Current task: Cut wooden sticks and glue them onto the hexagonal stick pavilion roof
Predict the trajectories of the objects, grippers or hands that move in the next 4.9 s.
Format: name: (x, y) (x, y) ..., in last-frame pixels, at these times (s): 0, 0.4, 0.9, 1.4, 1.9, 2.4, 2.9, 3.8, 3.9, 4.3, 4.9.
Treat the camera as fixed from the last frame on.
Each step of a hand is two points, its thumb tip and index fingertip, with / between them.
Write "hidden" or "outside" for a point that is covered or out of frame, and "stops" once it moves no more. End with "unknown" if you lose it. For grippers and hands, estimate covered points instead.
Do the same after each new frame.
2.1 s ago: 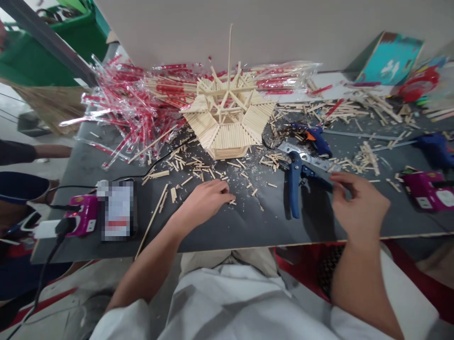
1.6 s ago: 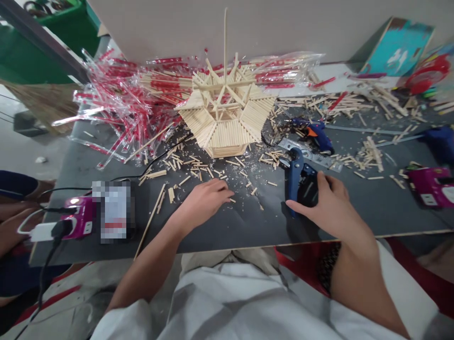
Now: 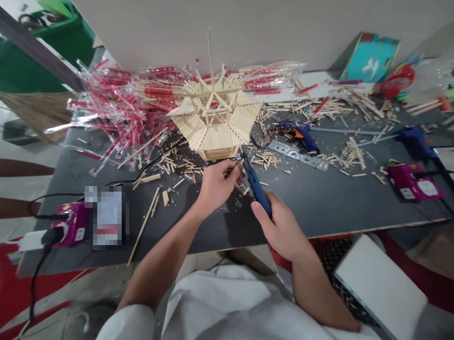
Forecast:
blue-handled cutting pliers: (254, 181) (250, 180) (250, 180) (248, 178) (248, 177) (247, 178) (244, 177) (251, 182) (266, 174) (311, 171) (305, 168)
left hand: (243, 165)/(243, 172) (238, 165)/(240, 173) (239, 163)/(240, 170) (238, 163)/(239, 171) (237, 164)/(238, 171) (238, 164)/(239, 170) (235, 163)/(237, 169) (242, 171)/(243, 176) (242, 173)/(244, 178) (233, 167)/(236, 170) (233, 170)/(237, 172)
right hand: (253, 202)/(250, 190) (250, 202)/(247, 191) (251, 199)/(247, 188) (254, 195)/(248, 196) (256, 195)/(254, 205) (255, 194)/(254, 204) (251, 194)/(252, 201) (259, 199)/(262, 206) (271, 195)/(272, 203) (307, 184)/(318, 187) (278, 174)/(277, 161)

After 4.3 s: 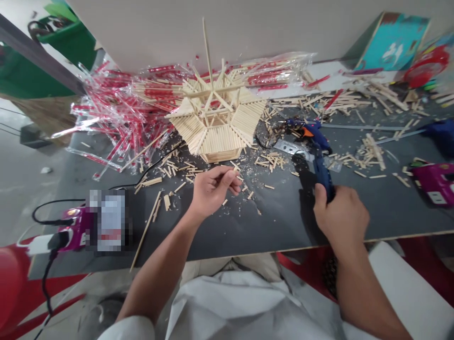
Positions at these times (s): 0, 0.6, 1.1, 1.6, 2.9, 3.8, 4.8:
blue-handled cutting pliers: (321, 173) (313, 167) stops
short wooden stick piece: (237, 171) (239, 174) (237, 173) (240, 176) (241, 175) (241, 175) (243, 181)
left hand: (234, 172)/(238, 175) (234, 175)/(240, 177) (233, 178)/(239, 175) (235, 179)/(241, 177) (237, 180)/(241, 175) (237, 174)/(239, 183) (241, 185)/(241, 186)
right hand: (317, 187)/(329, 190) (284, 179)/(283, 164) (244, 174)/(239, 174) (246, 173)/(239, 174) (243, 175)/(241, 176) (247, 173)/(245, 176) (246, 179)/(246, 182)

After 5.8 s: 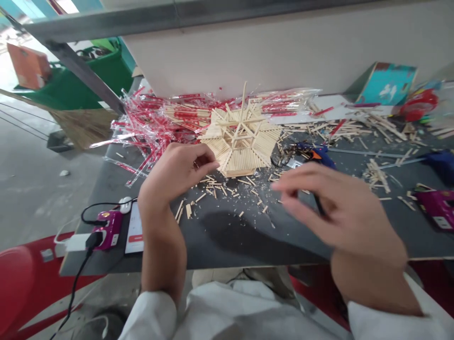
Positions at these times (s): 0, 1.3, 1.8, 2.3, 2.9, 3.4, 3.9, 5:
blue glue gun with orange trigger: (317, 154) hidden (301, 100) (297, 105) (297, 105) (309, 131) (318, 151) hidden
left hand: (217, 165)/(214, 166) (226, 155)/(225, 158) (226, 154)/(225, 157) (227, 154)/(226, 157) (227, 154)/(226, 157) (225, 154)/(226, 156) (240, 157)/(238, 161) (255, 149)/(255, 143)

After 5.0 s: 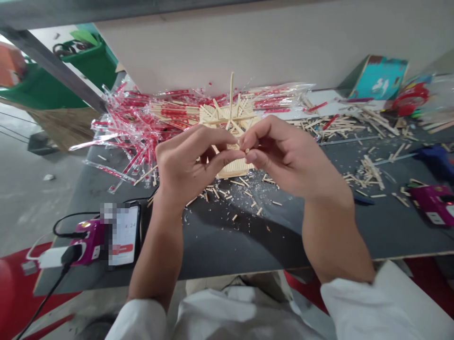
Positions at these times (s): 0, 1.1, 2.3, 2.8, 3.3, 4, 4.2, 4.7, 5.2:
hexagonal wooden stick pavilion: (231, 127) (231, 127) (230, 135) (228, 137) (228, 137) (228, 138) (228, 138) (231, 135) (231, 135)
short wooden stick piece: (241, 146) (231, 142) (250, 132) (247, 132) (246, 133) (245, 134) (245, 134) (248, 135) (251, 135)
left hand: (242, 150)/(242, 144) (229, 143)/(232, 147) (216, 176)/(208, 166) (216, 176)/(208, 166) (215, 176)/(208, 167) (215, 176)/(209, 166) (216, 176)/(208, 167) (226, 178)/(215, 168) (251, 169)/(243, 131)
right hand: (243, 164)/(244, 154) (231, 142)/(229, 139) (254, 133)/(250, 132) (253, 133)/(246, 133) (253, 135)/(246, 133) (252, 134)/(245, 134) (251, 135)/(246, 135) (248, 143)/(247, 127) (256, 142)/(251, 132)

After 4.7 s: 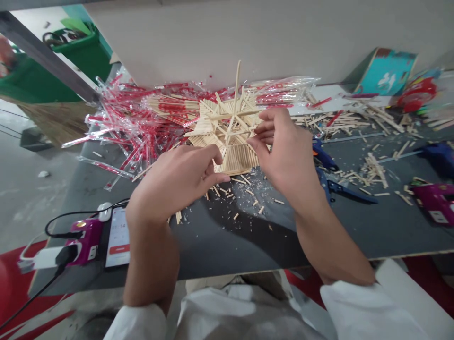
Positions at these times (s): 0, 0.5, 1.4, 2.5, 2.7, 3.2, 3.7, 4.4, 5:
left hand: (229, 176)/(217, 166) (255, 166)/(247, 126) (254, 177)/(256, 150) (190, 166)/(192, 176) (195, 170)/(194, 175) (189, 165)/(193, 170) (202, 163)/(191, 168) (204, 138)/(202, 144) (192, 143)/(189, 146)
right hand: (253, 139)/(252, 121) (261, 138)/(256, 127) (259, 138)/(252, 130) (283, 132)/(287, 126) (279, 132)/(285, 126) (278, 123)/(283, 116) (274, 126)/(276, 115) (272, 122)/(279, 128) (269, 117)/(270, 118)

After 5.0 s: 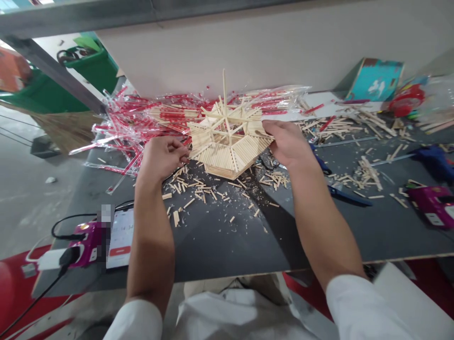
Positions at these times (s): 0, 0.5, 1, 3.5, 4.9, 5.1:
blue glue gun with orange trigger: (319, 162) (319, 162) (319, 162) (319, 129) (306, 148) (311, 156)
hexagonal wooden stick pavilion: (228, 135) (229, 136) (228, 135) (225, 138) (224, 146) (224, 146)
left hand: (189, 149)/(187, 152) (184, 138)/(179, 144) (180, 132)/(184, 147) (193, 143)/(188, 135) (180, 159)/(175, 166) (219, 208)/(221, 206)
right hand: (260, 124)/(261, 125) (256, 125)/(259, 125) (254, 121)/(255, 127) (308, 142)/(318, 145) (303, 152)/(316, 156) (312, 149)/(324, 146)

